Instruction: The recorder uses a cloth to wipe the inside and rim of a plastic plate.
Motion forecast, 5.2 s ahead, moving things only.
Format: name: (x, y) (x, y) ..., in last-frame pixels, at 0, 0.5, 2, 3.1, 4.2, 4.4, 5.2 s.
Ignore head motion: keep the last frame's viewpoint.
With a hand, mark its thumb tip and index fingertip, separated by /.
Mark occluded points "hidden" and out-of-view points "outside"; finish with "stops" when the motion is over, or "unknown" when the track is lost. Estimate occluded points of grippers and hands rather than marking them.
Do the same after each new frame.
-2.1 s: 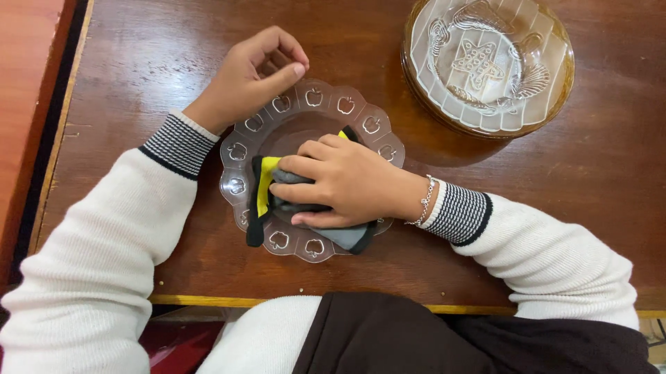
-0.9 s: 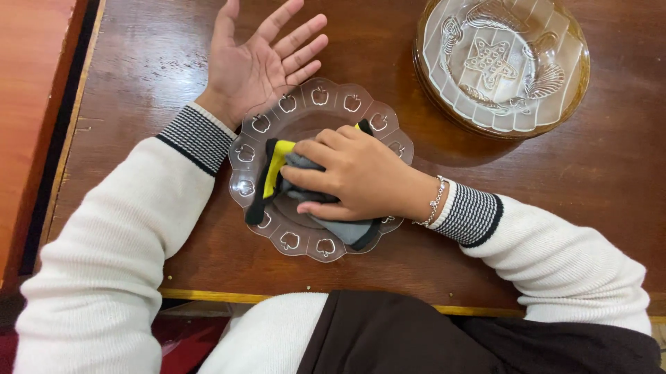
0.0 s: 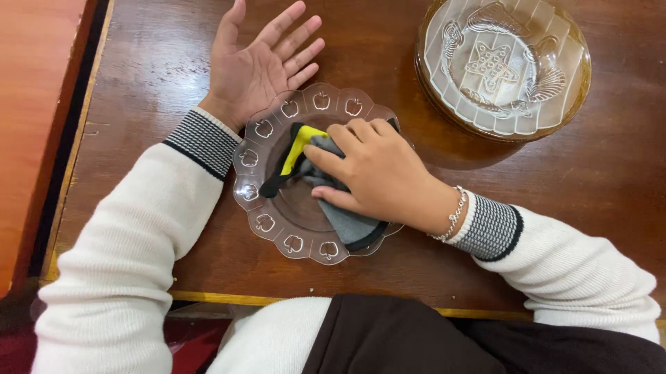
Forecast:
grey and yellow cloth with black trim: (333, 182) (341, 157) (314, 192) (316, 195) (316, 193) stops
left hand: (241, 4)/(303, 5) (221, 0)/outside (253, 8)/(292, 9) (254, 10)/(291, 14) (222, 7)/outside (221, 8)/outside (258, 15)/(290, 14)
right hand: (313, 198)/(308, 151) (315, 179)/(311, 134) (294, 219)/(275, 180) (293, 216)/(289, 181) (293, 213)/(292, 173) (294, 207)/(291, 163) (296, 206)/(290, 165)

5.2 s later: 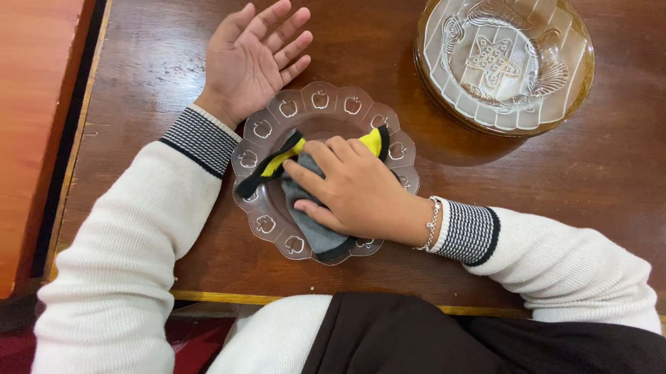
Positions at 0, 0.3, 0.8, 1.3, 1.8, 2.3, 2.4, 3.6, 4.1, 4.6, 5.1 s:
grey and yellow cloth with black trim: (316, 187) (318, 185) (310, 195) (318, 188) (337, 174) (343, 175) (344, 173) (339, 171) (340, 179) (340, 171) (325, 188)
left hand: (254, 9)/(287, 7) (281, 49)/(290, 16) outside outside outside outside outside (256, 1)/outside (261, 3)/(233, 41) (276, 3)/(246, 47) outside
right hand: (295, 204)/(289, 163) (296, 200)/(289, 160) (291, 223)/(277, 184) (297, 209)/(294, 160) (315, 188)/(320, 139) (320, 197)/(318, 143) (323, 189)/(326, 137) (316, 197)/(309, 139) (321, 204)/(321, 147) (318, 195)/(318, 138) (306, 220)/(292, 160)

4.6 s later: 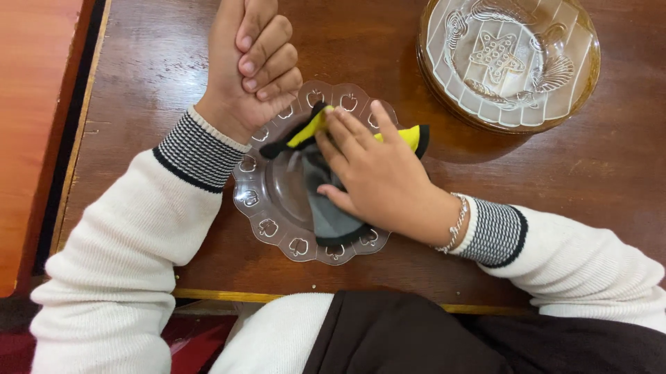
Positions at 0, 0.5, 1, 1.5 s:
grey and yellow cloth with black trim: (339, 169) (324, 187) (317, 192) (316, 186)
left hand: outside/(241, 44) outside outside outside
right hand: (317, 194)/(316, 136) (304, 220)/(290, 158) (301, 221)/(285, 162) (301, 210)/(286, 156)

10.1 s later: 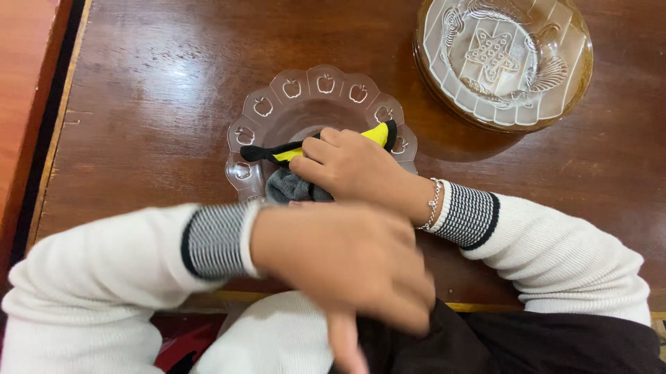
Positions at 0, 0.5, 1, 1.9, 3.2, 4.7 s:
left hand: (356, 367)/(418, 307) (331, 83)/(338, 53) stops
right hand: (311, 229)/(305, 177) (290, 202)/(305, 168) (293, 202)/(298, 167) (292, 196)/(292, 156) (292, 186)/(292, 143) (291, 193)/(288, 148)

